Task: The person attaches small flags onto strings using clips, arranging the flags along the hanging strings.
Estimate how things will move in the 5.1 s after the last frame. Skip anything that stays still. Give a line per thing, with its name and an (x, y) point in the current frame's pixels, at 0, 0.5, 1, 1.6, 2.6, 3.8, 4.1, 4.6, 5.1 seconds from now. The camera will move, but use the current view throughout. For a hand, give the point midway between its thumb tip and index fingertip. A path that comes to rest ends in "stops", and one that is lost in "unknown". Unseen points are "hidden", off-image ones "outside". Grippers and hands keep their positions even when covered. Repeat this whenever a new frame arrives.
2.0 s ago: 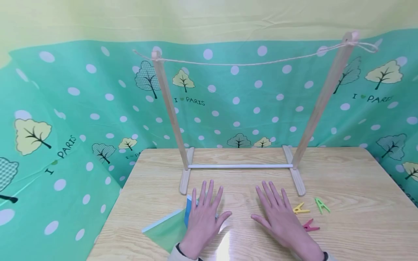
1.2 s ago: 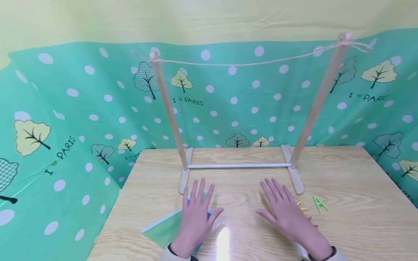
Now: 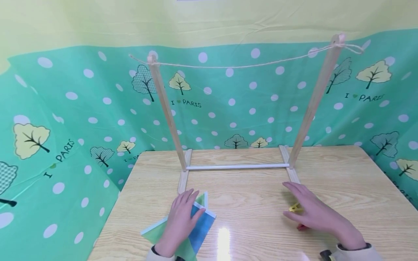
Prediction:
yellow clothespin: (295, 208) (295, 208) (295, 208) (295, 208) (295, 208) (294, 206) (295, 206) (294, 202) (295, 195)
left hand: (199, 202) (196, 204) (196, 204) (193, 204) (193, 208) (192, 213) (192, 211) (189, 211) (188, 207)
right hand: (282, 200) (292, 199) (297, 204) (297, 206) (296, 209) (297, 211) (298, 211) (297, 205) (297, 198)

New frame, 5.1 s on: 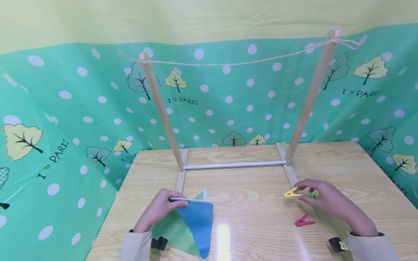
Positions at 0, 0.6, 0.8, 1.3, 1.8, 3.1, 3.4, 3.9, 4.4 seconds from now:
blue triangular flag: (199, 220) (199, 213) (200, 208) (203, 195) (205, 185) (212, 168) (212, 161) (212, 155) (209, 143)
yellow clothespin: (293, 193) (291, 185) (288, 181) (285, 175) (278, 165) (242, 145) (238, 137) (234, 123) (225, 113)
left hand: (186, 205) (183, 198) (184, 196) (185, 188) (187, 181) (195, 159) (194, 154) (193, 143) (189, 131)
right hand: (295, 195) (294, 187) (292, 183) (286, 177) (275, 168) (241, 145) (237, 138) (232, 122) (224, 112)

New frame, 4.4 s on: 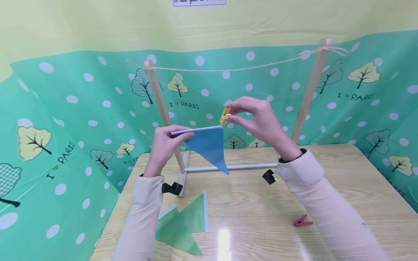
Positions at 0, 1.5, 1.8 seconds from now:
blue triangular flag: (210, 144) (203, 110) (204, 104)
yellow clothespin: (225, 115) (204, 83) (202, 77)
left hand: (190, 132) (182, 95) (182, 89)
right hand: (224, 114) (201, 77) (198, 69)

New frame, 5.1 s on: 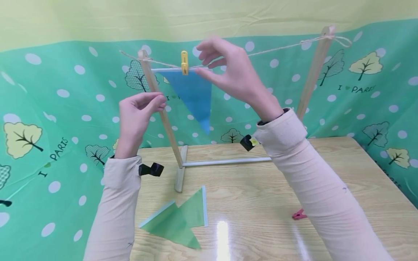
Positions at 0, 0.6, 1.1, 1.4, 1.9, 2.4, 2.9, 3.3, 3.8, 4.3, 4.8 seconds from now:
left hand: (160, 95) (156, 114) (151, 131) (151, 141) (146, 157) (152, 169) (156, 179) (161, 189) (164, 199) (163, 205) (162, 209)
right hand: (193, 59) (206, 85) (219, 100) (226, 110) (236, 125) (246, 141) (256, 155) (261, 163) (267, 173) (278, 181) (284, 191)

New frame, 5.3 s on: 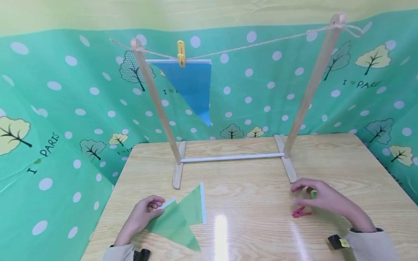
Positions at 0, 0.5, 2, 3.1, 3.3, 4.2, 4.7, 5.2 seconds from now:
green triangular flag: (173, 223) (175, 221) (176, 222) (182, 216) (184, 211) (190, 204) (196, 196) (201, 187)
red clothespin: (300, 212) (300, 212) (298, 209) (290, 195) (287, 193) (276, 179) (271, 171) (268, 162)
left hand: (160, 207) (161, 208) (162, 209) (167, 201) (170, 198) (180, 189) (184, 181) (189, 174)
right hand: (292, 198) (297, 206) (299, 213) (290, 201) (288, 197) (275, 183) (269, 174) (266, 163)

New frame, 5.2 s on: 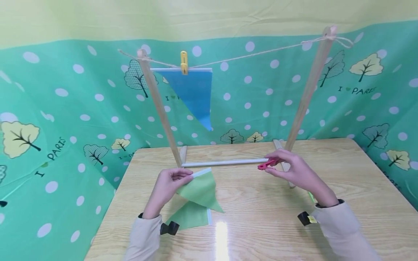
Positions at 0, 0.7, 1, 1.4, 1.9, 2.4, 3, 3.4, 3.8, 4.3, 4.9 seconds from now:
green triangular flag: (202, 189) (206, 185) (208, 182) (208, 177) (210, 179) (213, 172) (217, 171) (221, 160) (225, 156) (229, 143) (231, 131)
red clothespin: (266, 165) (262, 161) (261, 160) (261, 156) (256, 151) (253, 144) (254, 133) (254, 128) (251, 121) (248, 110) (246, 97)
left hand: (190, 177) (195, 170) (195, 170) (197, 168) (198, 165) (201, 160) (204, 153) (208, 146) (211, 140) (212, 128) (212, 116)
right hand: (265, 166) (263, 162) (263, 161) (262, 156) (257, 152) (255, 143) (258, 131) (258, 126) (255, 119) (252, 107) (248, 96)

